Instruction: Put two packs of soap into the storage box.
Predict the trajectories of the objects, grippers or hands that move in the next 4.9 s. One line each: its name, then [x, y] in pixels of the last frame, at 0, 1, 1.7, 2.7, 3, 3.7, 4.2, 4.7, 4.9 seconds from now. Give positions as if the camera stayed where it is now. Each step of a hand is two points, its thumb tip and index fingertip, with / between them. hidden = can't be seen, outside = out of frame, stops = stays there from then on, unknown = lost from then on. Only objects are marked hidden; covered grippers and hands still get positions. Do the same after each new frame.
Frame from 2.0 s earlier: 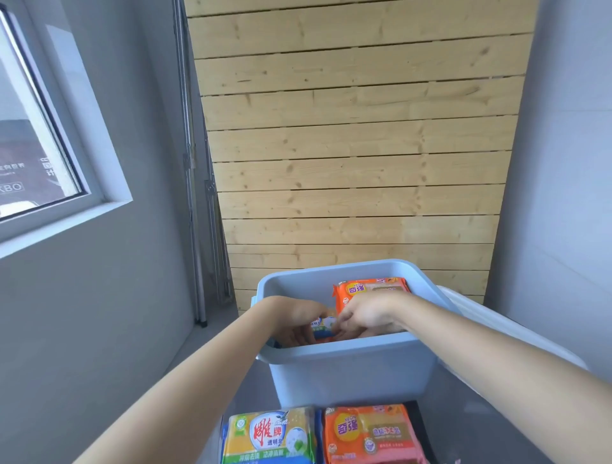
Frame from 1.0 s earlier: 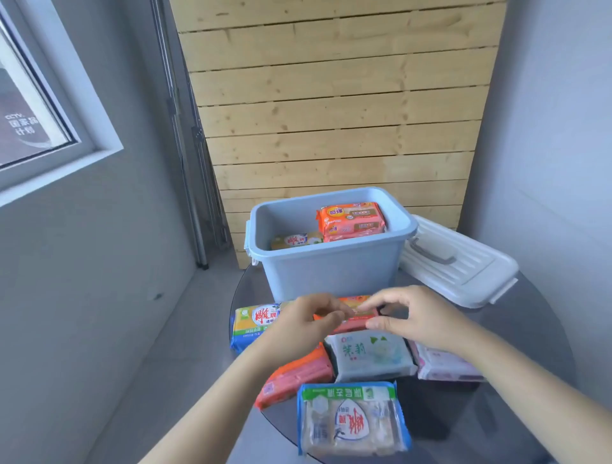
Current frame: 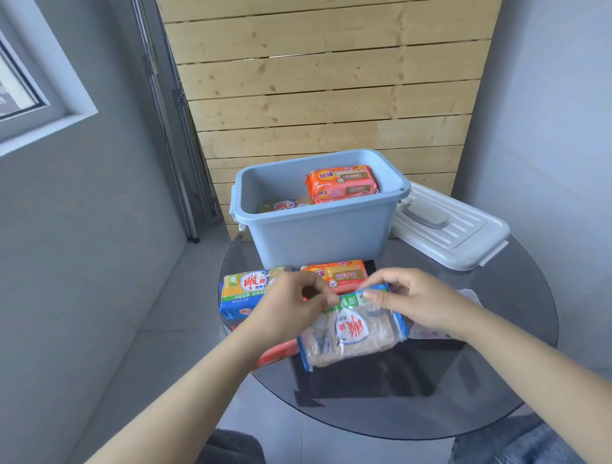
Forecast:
clear soap pack with blue and green edges: [352, 328] [347, 266] [343, 263] [309, 158] [294, 169] [292, 185] stops
orange soap pack with logo: [339, 275] [339, 275] [345, 287] [308, 188] [293, 191] [297, 205] [295, 201] [288, 204] [288, 204]
left hand: [335, 295]/[332, 303] [321, 276]/[317, 286] [329, 274]/[322, 257] [283, 164]/[274, 142] [269, 161]/[268, 147] [263, 186]/[266, 186] [278, 171]/[279, 171] [232, 257]/[241, 245] [237, 281]/[235, 270]
right hand: [361, 296]/[358, 296] [364, 258]/[357, 258] [360, 260]/[355, 251] [325, 154]/[322, 151] [304, 166]/[302, 165] [299, 178]/[298, 164] [315, 162]/[308, 156] [295, 258]/[290, 253] [284, 276]/[288, 265]

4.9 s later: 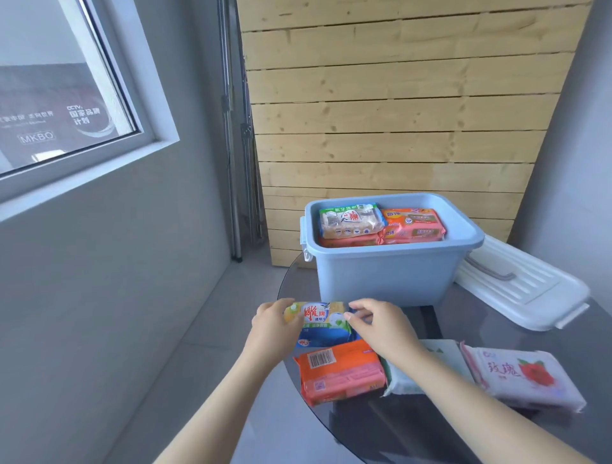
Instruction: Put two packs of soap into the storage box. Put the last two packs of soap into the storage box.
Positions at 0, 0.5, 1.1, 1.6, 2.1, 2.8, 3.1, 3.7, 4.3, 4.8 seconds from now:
blue and yellow soap pack: [320, 322] [314, 320] [338, 360] [330, 351] [362, 275] [365, 225] [363, 234] [361, 234] [376, 240] [376, 240]
orange soap pack with barcode: [340, 370] [340, 370] [340, 370] [332, 373] [350, 302] hidden hidden hidden hidden hidden
white and green jasmine soap pack: [428, 366] [428, 366] [428, 366] [428, 366] [428, 366] [428, 366] [428, 366] [428, 366] [428, 366] [412, 361]
left hand: [298, 311]/[294, 299] [293, 315]/[287, 303] [317, 353]/[305, 344] [304, 340]/[304, 340] [329, 260]/[318, 249] [344, 219]/[334, 214] [338, 234]/[328, 237] [352, 225]/[341, 222] [404, 325]/[381, 310] [395, 348]/[377, 329]
right hand: [344, 312]/[346, 300] [334, 313]/[331, 301] [359, 337]/[372, 336] [349, 331]/[362, 329] [384, 257]/[402, 252] [375, 224]/[385, 231] [365, 234]/[374, 237] [369, 228]/[376, 227] [448, 333]/[454, 342] [438, 344]/[480, 368]

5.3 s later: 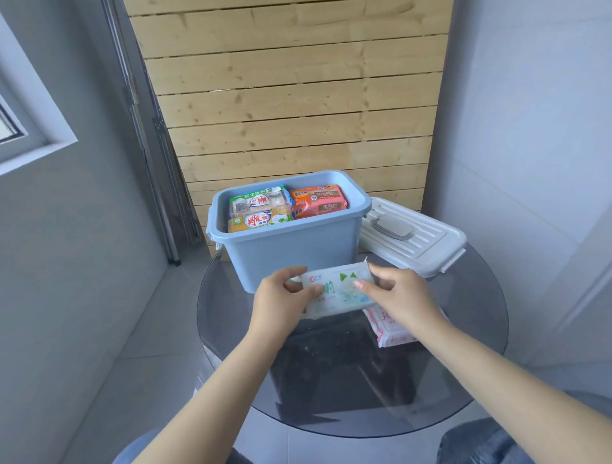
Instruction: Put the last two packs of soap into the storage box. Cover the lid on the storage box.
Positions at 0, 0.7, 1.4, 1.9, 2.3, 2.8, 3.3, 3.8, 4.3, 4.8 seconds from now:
white and green jasmine soap pack: [337, 289] [407, 307] [374, 278] [341, 192] [322, 182] [326, 203] [320, 207] [327, 202] stops
white and pink rose soap pack: [394, 327] [394, 327] [381, 309] [346, 222] [327, 207] hidden hidden hidden hidden hidden
left hand: [321, 284]/[308, 267] [391, 300]/[364, 284] [351, 268]/[344, 268] [322, 169]/[300, 175] [303, 174]/[285, 172] [312, 194]/[300, 203] [316, 203]/[306, 201] [315, 183]/[318, 184] [391, 252]/[400, 246] [395, 252]/[383, 247]
right hand: [354, 281]/[357, 263] [428, 292]/[421, 285] [396, 270]/[393, 258] [361, 183]/[363, 175] [335, 169]/[342, 163] [333, 191]/[352, 193] [322, 199]/[324, 188] [347, 190]/[347, 180] [409, 263]/[409, 259] [419, 266]/[427, 267]

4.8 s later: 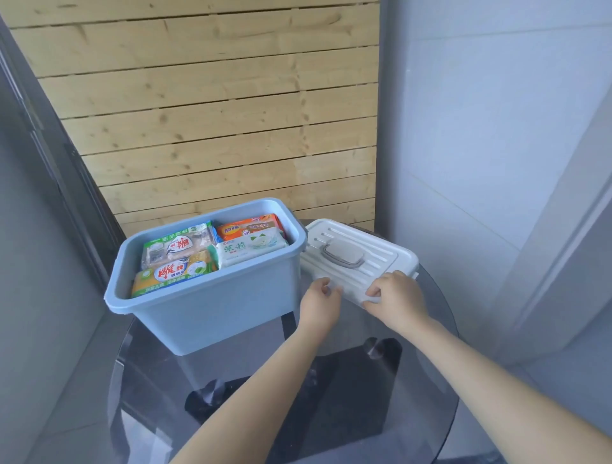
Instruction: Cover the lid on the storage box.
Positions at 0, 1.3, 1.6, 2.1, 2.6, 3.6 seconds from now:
white storage box lid with handle: [356, 259] [158, 227] [170, 248] [182, 253] [194, 250] [200, 246]
left hand: [339, 286]/[327, 279] [217, 246]/[208, 239] [198, 263]/[224, 275] [143, 281]/[164, 307] [129, 279]/[120, 268] [129, 268]/[110, 257]
right hand: [364, 298]/[374, 297] [266, 273]/[265, 255] [281, 258]/[274, 246] [290, 247]/[285, 243] [279, 221]/[286, 205] [286, 218]/[287, 216]

